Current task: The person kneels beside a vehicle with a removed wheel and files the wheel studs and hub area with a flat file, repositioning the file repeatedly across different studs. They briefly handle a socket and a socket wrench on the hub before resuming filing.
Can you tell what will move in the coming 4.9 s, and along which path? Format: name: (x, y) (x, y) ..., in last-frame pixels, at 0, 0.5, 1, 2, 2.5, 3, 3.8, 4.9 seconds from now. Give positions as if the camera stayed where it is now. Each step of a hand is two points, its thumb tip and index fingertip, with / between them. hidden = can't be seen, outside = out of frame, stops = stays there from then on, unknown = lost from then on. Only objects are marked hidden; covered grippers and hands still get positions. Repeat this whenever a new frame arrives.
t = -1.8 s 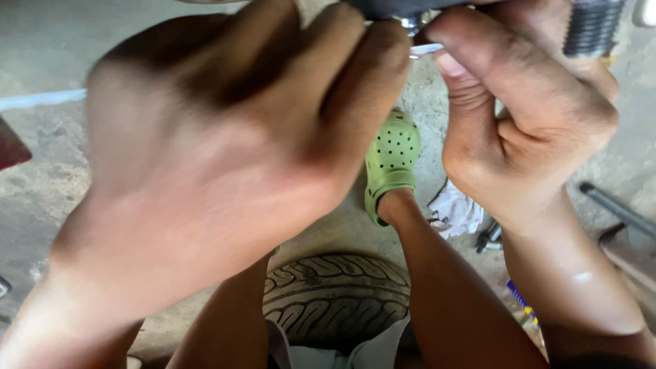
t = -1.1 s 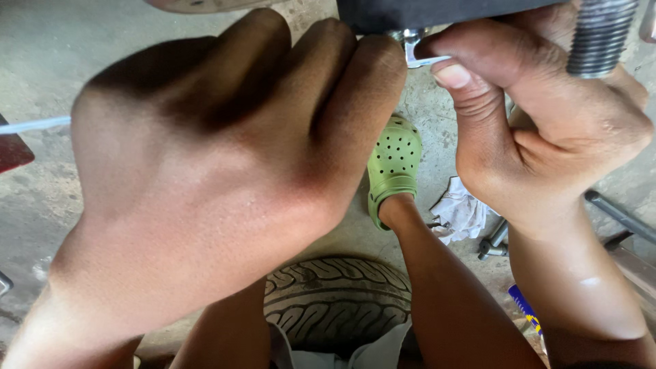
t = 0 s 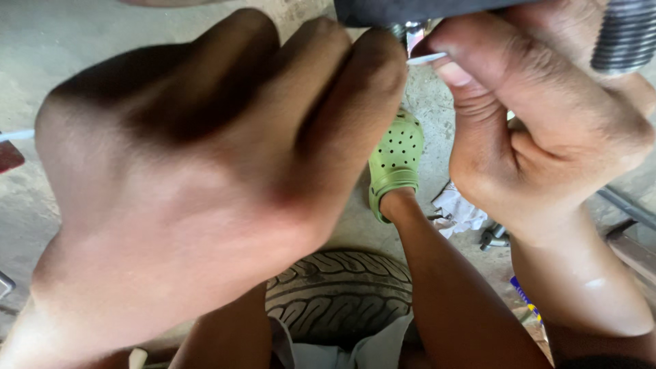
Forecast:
white hacksaw blade: (23, 134) (35, 125) (15, 121) (33, 124) (413, 59) (15, 126) (31, 123) (67, 125)
left hand: (284, 136)/(311, 83) (297, 134)/(326, 80) (300, 119)/(330, 65) (313, 109)/(348, 63) (283, 125)/(312, 81) (274, 125)/(303, 81) (312, 95)/(380, 35) (311, 94)/(338, 47)
right hand: (467, 68)/(443, 31) (467, 63)/(444, 25) (468, 68)/(442, 30) (452, 64)/(435, 39) (454, 69)/(437, 45) (457, 58)/(440, 33) (438, 46)/(426, 29) (464, 63)/(438, 28)

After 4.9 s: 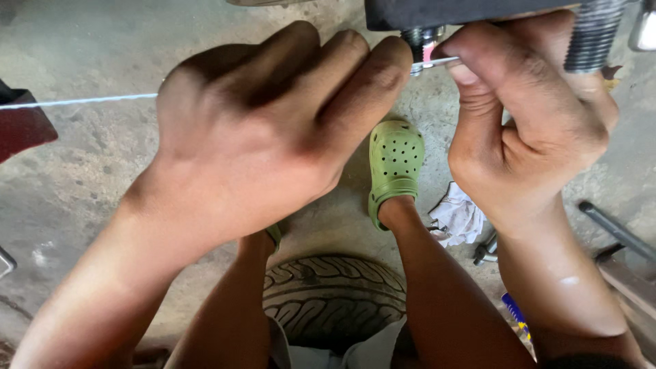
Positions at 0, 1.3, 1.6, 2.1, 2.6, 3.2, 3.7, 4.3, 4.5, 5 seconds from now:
white hacksaw blade: (144, 96) (196, 159) (412, 98) (412, 68) (418, 64) (298, 179) (201, 181) (183, 167) (174, 148) (377, 96)
left hand: (345, 89)/(373, 52) (340, 154)/(363, 116) (352, 98)/(371, 76) (349, 64)/(358, 31) (353, 63)/(352, 19) (259, 195)/(256, 180) (340, 172)/(362, 147) (337, 156)/(361, 127) (332, 141)/(355, 112) (334, 90)/(341, 77)
right hand: (471, 75)/(452, 44) (435, 124)/(432, 112) (451, 84)/(454, 72) (462, 70)/(464, 53) (472, 70)/(475, 48) (402, 75)/(404, 67) (417, 177)/(411, 148) (423, 134)/(421, 115) (425, 131)/(424, 109) (439, 92)/(447, 63)

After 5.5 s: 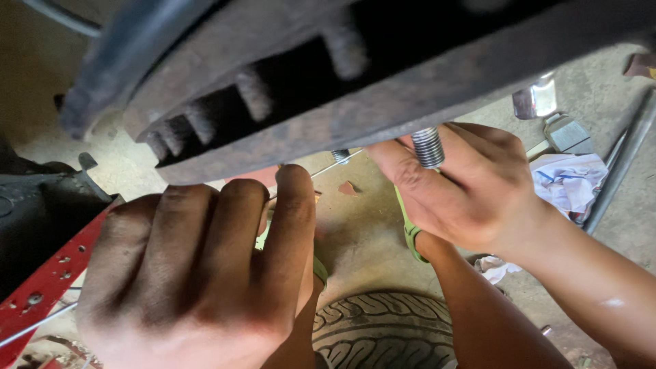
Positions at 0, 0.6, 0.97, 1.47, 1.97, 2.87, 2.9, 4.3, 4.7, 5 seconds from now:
white hacksaw blade: (323, 170) (320, 169) (319, 167) (324, 165) (332, 199) outside outside outside outside outside
crumpled white rag: (564, 187) (564, 187) (564, 187) (564, 187) (564, 187) (564, 187) (564, 187) (545, 254) (565, 301) (572, 293)
left hand: (261, 200)/(279, 167) (268, 216)/(268, 169) (263, 225)/(271, 169) (287, 203)/(294, 138) (286, 230)/(295, 211) outside outside outside outside outside
right hand: (410, 151)/(376, 134) (409, 159)/(377, 145) (408, 154)/(373, 144) (418, 141)/(372, 130) (392, 181)/(377, 175) (325, 158)/(318, 170) (325, 158)/(318, 170) (523, 240)/(553, 229) (580, 277)/(599, 269) (560, 304)/(565, 302)

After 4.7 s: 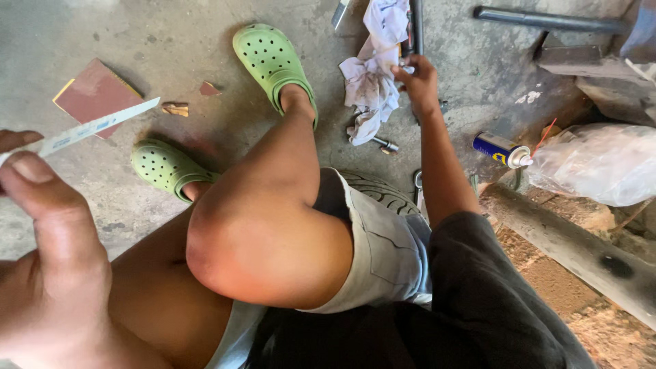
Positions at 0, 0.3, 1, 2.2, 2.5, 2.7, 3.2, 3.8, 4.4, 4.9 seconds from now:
white hacksaw blade: (70, 136) (9, 150) outside outside outside outside outside outside outside outside
crumpled white rag: (375, 74) (351, 59) stops
left hand: (65, 183)/(54, 173) (5, 188)/outside outside outside outside outside outside outside outside outside
right hand: (379, 49)/(393, 40) (382, 85)/(389, 86) outside outside outside outside outside outside outside outside

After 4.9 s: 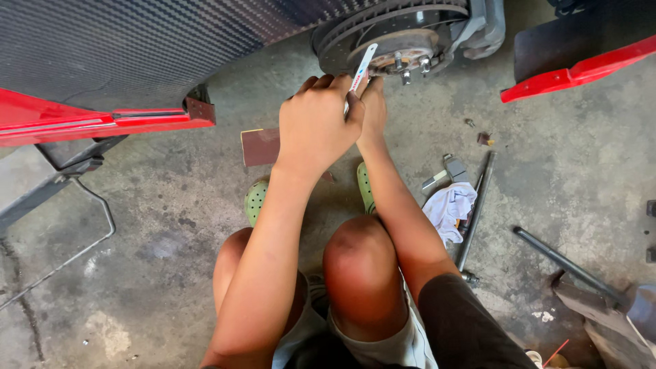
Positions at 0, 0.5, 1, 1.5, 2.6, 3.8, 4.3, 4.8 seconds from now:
white hacksaw blade: (355, 86) (350, 85) (338, 150) (349, 117) (318, 74) (329, 75) stops
socket with extension bar: hidden hidden (423, 285) hidden (374, 126) (371, 106) stops
left hand: (351, 101)/(345, 94) (350, 96)/(340, 95) (329, 121)/(320, 124) (350, 108)/(344, 112) (319, 83)/(309, 87) (329, 85)/(319, 89) stops
right hand: (355, 48)/(365, 69) (398, 78)/(368, 109) (422, 273)/(413, 280) (420, 259)/(415, 260) (374, 134)/(378, 137) (374, 101)/(369, 127) (363, 109)/(368, 117) (373, 104)/(365, 117)

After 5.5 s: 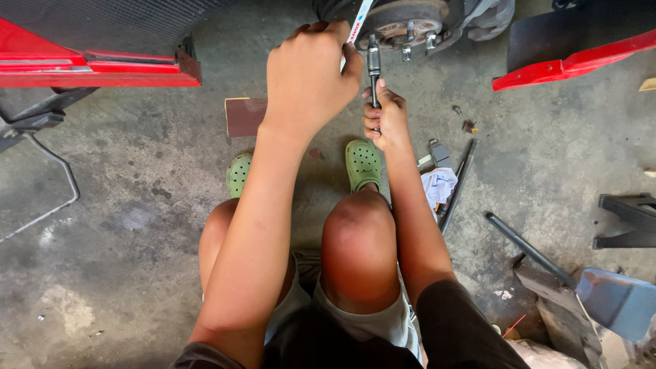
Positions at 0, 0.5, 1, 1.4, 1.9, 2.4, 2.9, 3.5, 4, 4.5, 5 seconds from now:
white hacksaw blade: (352, 39) (350, 39) (342, 35) (344, 35) (352, 38) (357, 41) (359, 43) stops
socket with extension bar: (375, 87) (376, 86) (376, 81) (377, 81) (373, 82) (375, 89) (375, 86) (376, 89) (377, 87) (374, 89) (369, 101)
left hand: (348, 49)/(337, 51) (347, 51)/(337, 51) (338, 45)/(328, 46) (341, 47)/(332, 46) (346, 51)/(338, 51) (350, 54)/(344, 52) (352, 57)/(346, 53) (356, 60)/(348, 57) (356, 58)/(351, 48) (355, 57)/(349, 54) (356, 59)/(347, 54)
right hand: (383, 76)/(367, 95) (385, 76)/(358, 86) (377, 68)/(368, 97) (376, 85)/(378, 94) (376, 82)/(361, 75) (387, 91)/(369, 88) (374, 91)/(375, 85) (374, 93)/(375, 89) (368, 97)/(377, 101) (367, 92)/(367, 98) (360, 101)/(362, 102)

